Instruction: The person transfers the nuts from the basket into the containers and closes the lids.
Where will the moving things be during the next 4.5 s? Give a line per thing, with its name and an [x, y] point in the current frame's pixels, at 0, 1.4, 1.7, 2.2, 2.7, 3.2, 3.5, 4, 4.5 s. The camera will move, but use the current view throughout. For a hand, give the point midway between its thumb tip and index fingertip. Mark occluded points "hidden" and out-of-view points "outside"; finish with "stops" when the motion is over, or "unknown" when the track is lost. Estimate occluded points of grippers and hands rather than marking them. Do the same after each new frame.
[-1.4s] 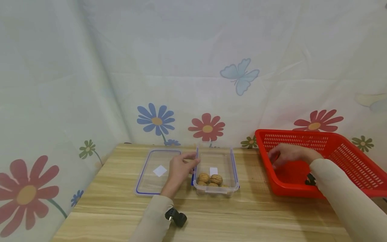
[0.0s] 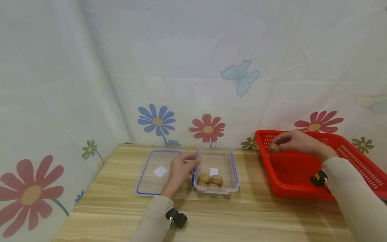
brown walnut: [273, 147] [250, 144] [243, 149] [234, 159] [227, 167] [226, 173] [225, 175] [225, 179] [226, 180]
right hand: [267, 147] [245, 145] [239, 149] [229, 158] [223, 166] [221, 172] [219, 174] [219, 177] [218, 179]

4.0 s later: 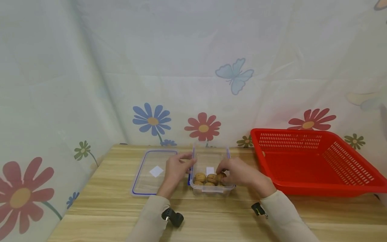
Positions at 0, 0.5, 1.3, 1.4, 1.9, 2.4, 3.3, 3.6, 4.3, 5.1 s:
right hand: [215, 176] [214, 178] [214, 173] [215, 171] [230, 155] [259, 133] [264, 126] [261, 131] [258, 146] [256, 155]

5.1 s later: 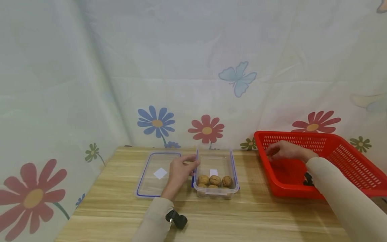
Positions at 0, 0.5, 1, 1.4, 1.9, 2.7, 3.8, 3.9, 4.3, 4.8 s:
light brown walnut: [268, 157] [271, 159] [272, 146] [272, 138] [262, 134] [230, 144] [208, 161] [208, 162] [205, 166] [204, 168]
right hand: [260, 157] [262, 158] [263, 145] [266, 136] [257, 133] [227, 143] [203, 159] [202, 160] [200, 163] [199, 165]

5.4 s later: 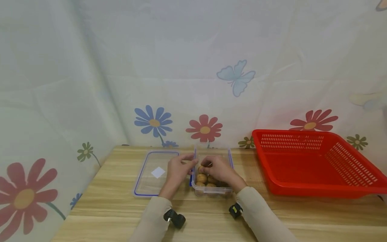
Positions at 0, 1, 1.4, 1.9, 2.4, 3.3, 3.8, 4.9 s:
left hand: [193, 156] [192, 157] [192, 157] [191, 155] [179, 148] [149, 155] [140, 159] [132, 164]
right hand: [197, 166] [198, 163] [201, 157] [205, 153] [190, 154] [166, 157] [168, 162] [168, 164]

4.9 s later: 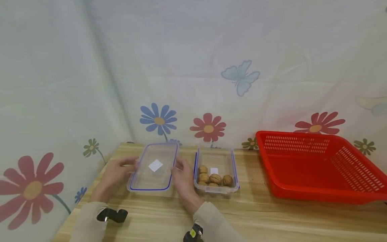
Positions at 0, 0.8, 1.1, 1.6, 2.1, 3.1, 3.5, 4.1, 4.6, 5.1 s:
clear plastic lid with blue rim: [155, 167] [162, 153] [173, 149] [192, 148] [207, 149] [215, 150] [218, 149] [218, 143] [218, 142] [218, 145]
left hand: [136, 160] [140, 147] [149, 144] [168, 142] [183, 142] [191, 142] stops
right hand: [171, 162] [181, 145] [191, 141] [211, 140] [225, 141] [235, 145] stops

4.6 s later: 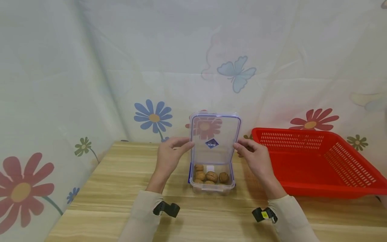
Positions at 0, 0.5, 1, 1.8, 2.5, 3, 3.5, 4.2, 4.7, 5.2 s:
clear plastic lid with blue rim: [214, 139] [214, 143] [213, 147] [213, 152] [213, 158] [213, 160] [212, 162] stops
left hand: [188, 141] [189, 140] [189, 138] [191, 142] [192, 148] [192, 150] stops
right hand: [230, 142] [230, 142] [231, 139] [229, 143] [227, 149] [225, 151] stops

